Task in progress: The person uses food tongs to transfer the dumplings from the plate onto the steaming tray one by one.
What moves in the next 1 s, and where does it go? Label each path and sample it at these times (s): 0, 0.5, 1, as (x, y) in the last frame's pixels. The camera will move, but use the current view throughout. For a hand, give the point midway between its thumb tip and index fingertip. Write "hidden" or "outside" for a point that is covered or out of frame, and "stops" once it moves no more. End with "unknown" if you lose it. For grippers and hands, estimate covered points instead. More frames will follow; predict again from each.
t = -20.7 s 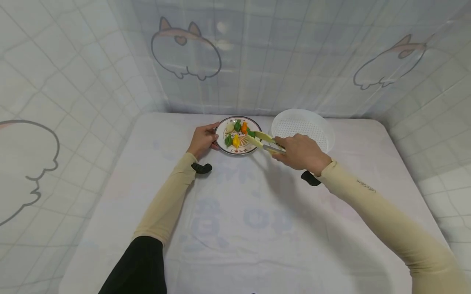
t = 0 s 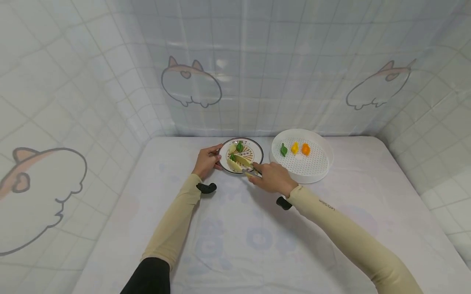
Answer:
yellow-tipped metal food tongs: (250, 169) (256, 168) (272, 162)
green dumpling: (233, 158) (239, 156) (251, 149)
right hand: (245, 173) (251, 171) (269, 165)

